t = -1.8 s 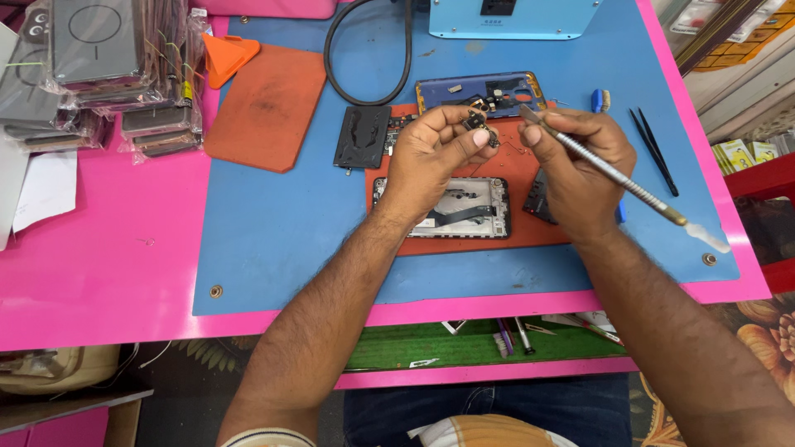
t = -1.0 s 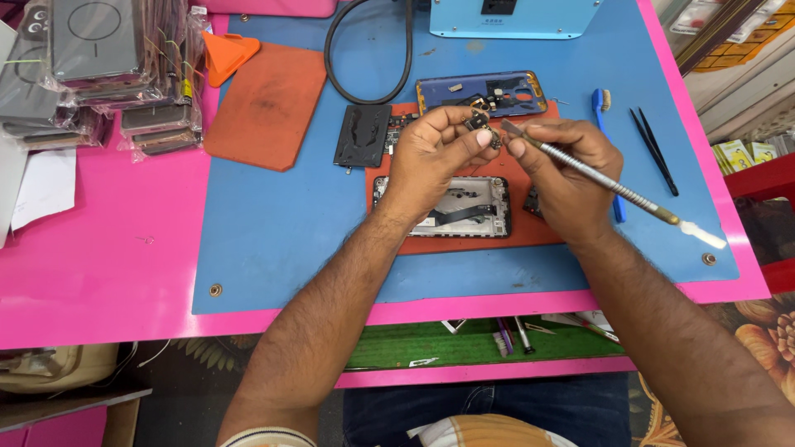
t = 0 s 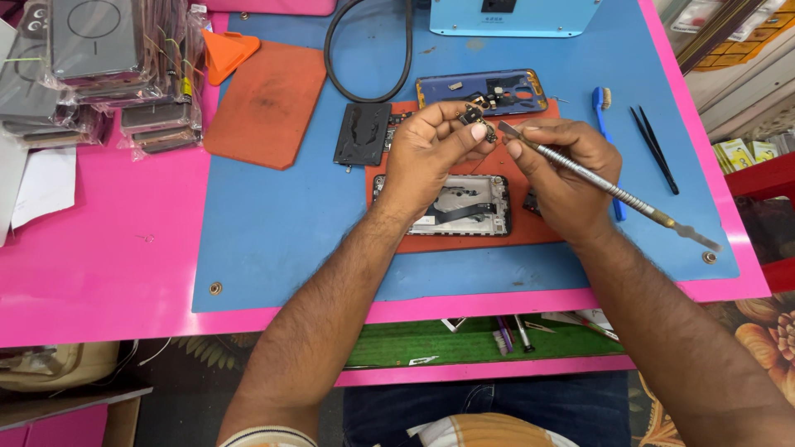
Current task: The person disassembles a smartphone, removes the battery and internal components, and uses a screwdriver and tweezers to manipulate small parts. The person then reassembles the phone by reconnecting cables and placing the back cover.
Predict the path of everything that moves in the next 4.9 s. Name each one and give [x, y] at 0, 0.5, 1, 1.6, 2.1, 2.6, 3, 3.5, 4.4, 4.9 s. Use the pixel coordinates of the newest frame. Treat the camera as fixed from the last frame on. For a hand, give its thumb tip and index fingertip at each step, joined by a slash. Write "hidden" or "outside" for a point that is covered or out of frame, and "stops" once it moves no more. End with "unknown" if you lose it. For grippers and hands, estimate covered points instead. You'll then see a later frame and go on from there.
small charging circuit board: [478, 122] [479, 122] [479, 122] [478, 122] [474, 118] [481, 117] [489, 139] [490, 145] [474, 117] [478, 124]
metal double-ended scraper knife: [601, 183] [601, 183] [595, 191] [594, 185] [609, 176] [600, 176] [613, 172] [602, 177] [592, 182] [577, 178]
left hand: [478, 125]/[481, 112] [478, 127]/[480, 112] [478, 126]/[480, 111] [477, 126]/[479, 111] [474, 122]/[476, 108] [475, 122]/[479, 111] [481, 143]/[491, 129] [476, 158]/[498, 129] [471, 123]/[474, 100] [473, 125]/[475, 108]
right hand: [517, 146]/[528, 137] [517, 147]/[528, 138] [515, 145]/[527, 140] [511, 150]/[522, 140] [528, 132]/[543, 122] [530, 133]/[527, 114] [522, 138]/[528, 120] [520, 139]/[529, 127] [521, 142]/[516, 129] [510, 149]/[523, 136]

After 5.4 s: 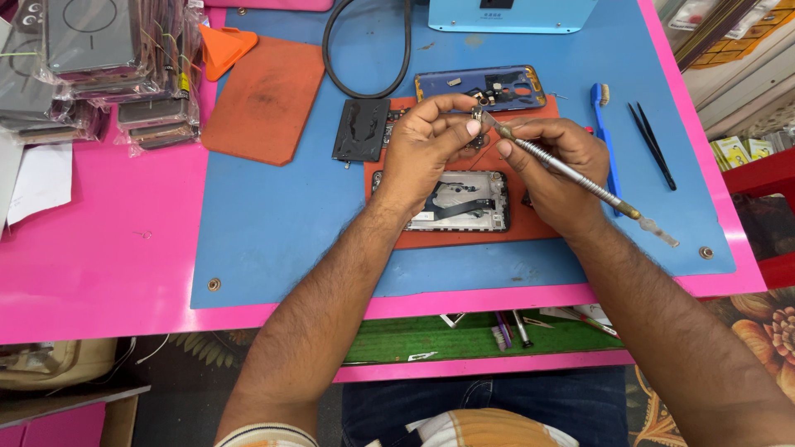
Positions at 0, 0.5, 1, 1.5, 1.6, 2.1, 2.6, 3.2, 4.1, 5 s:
metal double-ended scraper knife: [573, 174] [574, 177] [572, 176] [579, 176] [576, 178] [574, 181] [580, 174] [608, 142] [613, 144] [606, 149]
right hand: [505, 147]/[516, 133] [511, 143]/[524, 135] [504, 148]/[516, 137] [512, 140]/[525, 132] [509, 145]/[521, 137] [504, 148]/[516, 139] [515, 137]/[526, 128] [526, 134]/[527, 124] [526, 135]/[527, 128] [519, 138]/[524, 127]

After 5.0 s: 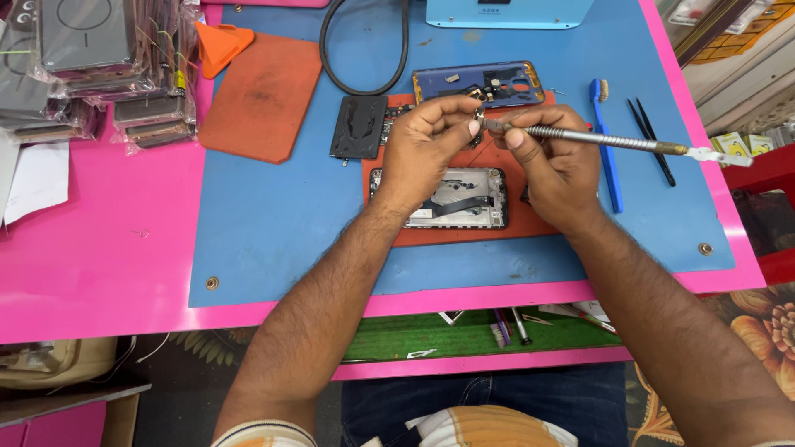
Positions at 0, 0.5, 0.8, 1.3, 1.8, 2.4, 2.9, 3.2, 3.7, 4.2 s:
small charging circuit board: [478, 123] [465, 118] [453, 119] stops
metal double-ended scraper knife: [600, 139] [657, 113] [674, 87] [613, 159] [604, 164] stops
blue toothbrush: [606, 147] [606, 147] [606, 147] [606, 147] [623, 112] [495, 155] [493, 174] [493, 168] [499, 163] [499, 171]
left hand: [472, 125]/[478, 105] [466, 118]/[467, 96] [454, 113]/[459, 89] [452, 115]/[455, 89] [453, 115]/[458, 92] [446, 112]/[451, 91] stops
right hand: [515, 134]/[520, 123] [592, 87]/[602, 78] [647, 142]/[645, 119] [632, 168]/[652, 156] [632, 128]/[629, 98] [498, 171]/[494, 144] [497, 186]/[492, 161] [495, 183]/[490, 156] [500, 175]/[503, 147] [501, 185]/[501, 158]

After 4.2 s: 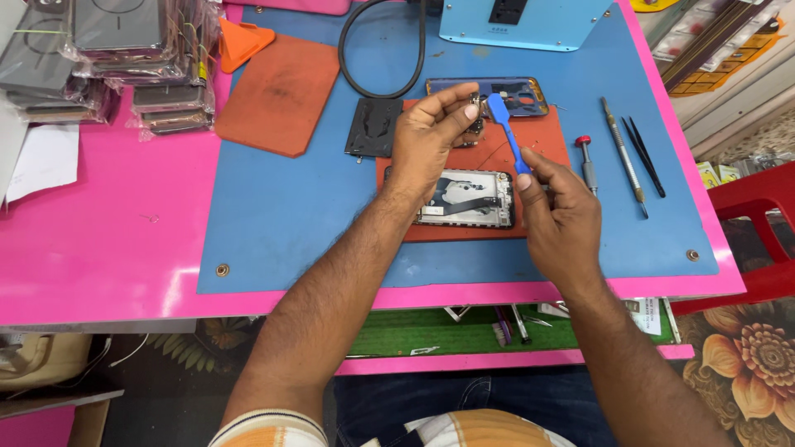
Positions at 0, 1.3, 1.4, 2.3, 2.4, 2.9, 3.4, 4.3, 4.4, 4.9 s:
small charging circuit board: [476, 117] [487, 123] [486, 121] [488, 114] [487, 114] [500, 110] [501, 114] [507, 113] stops
blue toothbrush: [520, 165] [551, 141] [572, 133] [635, 156] stops
left hand: [471, 108]/[475, 88] [482, 119]/[487, 100] [483, 115]/[488, 96] [476, 113]/[479, 102] [474, 112]/[477, 102] [476, 105]/[482, 108] stops
right hand: [522, 178]/[522, 153] [548, 150]/[550, 128] [574, 148]/[580, 124] [499, 130]/[498, 108] [491, 135]/[491, 106] [509, 129]/[513, 115] [507, 130]/[512, 115] [508, 129]/[521, 101] stops

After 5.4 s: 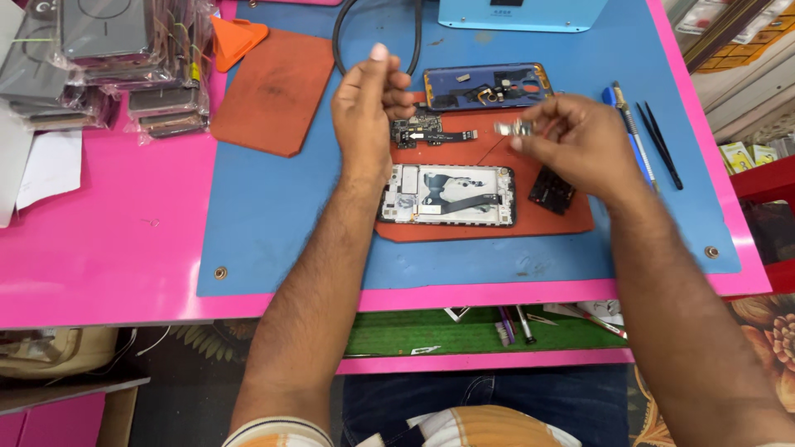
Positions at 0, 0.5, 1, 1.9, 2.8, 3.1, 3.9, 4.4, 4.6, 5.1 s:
small charging circuit board: [513, 128] [522, 135] [539, 121] stops
phone screen and frame assembly: [447, 195] [447, 195] [447, 195] [432, 199] [469, 90] [457, 86] [456, 86] [453, 111] [460, 125] [465, 142]
left hand: [378, 54]/[396, 68] [341, 52]/[367, 66] [350, 55]/[370, 72] [358, 56]/[376, 72] [450, 100]/[469, 93] [425, 87]/[446, 77] [419, 82]/[444, 75] [458, 105]/[465, 93] [449, 101]/[488, 125] [461, 121]/[501, 137]
right hand: [513, 144]/[525, 128] [526, 150]/[538, 128] [539, 136]/[556, 117] [436, 249]/[434, 182] [459, 140]/[487, 104] [497, 125]/[493, 99] [503, 121]/[504, 87] [470, 163]/[477, 119] [503, 123]/[526, 88] [525, 116]/[541, 80]

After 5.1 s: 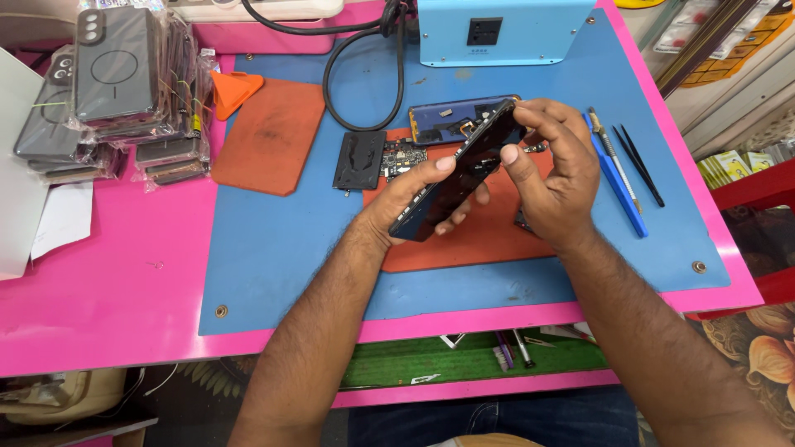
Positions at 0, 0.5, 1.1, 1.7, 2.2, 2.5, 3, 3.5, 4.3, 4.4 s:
phone screen and frame assembly: [456, 171] [458, 171] [459, 172] [458, 172] [460, 172] [460, 173] [458, 168] [436, 157] [414, 147] [412, 145]
green-lined drawer with pink front: [487, 366] [487, 366] [487, 366] [487, 366] [487, 366] [487, 366] [487, 366] [487, 366] [496, 393] [497, 407]
left hand: [445, 156]/[487, 167] [449, 163]/[484, 173] [457, 169]/[477, 188] [456, 167]/[476, 189] [464, 172]/[479, 180] [468, 172]/[471, 190] [460, 169]/[472, 175] [435, 158]/[456, 144] [408, 145]/[434, 140] [404, 144]/[432, 139]
right hand: [505, 149]/[517, 115] [507, 150]/[518, 117] [509, 149]/[524, 116] [507, 151]/[521, 114] [505, 149]/[517, 112] [515, 149]/[518, 113] [519, 146]/[524, 117] [559, 204]/[566, 187] [507, 445]/[502, 427] outside/[507, 442]

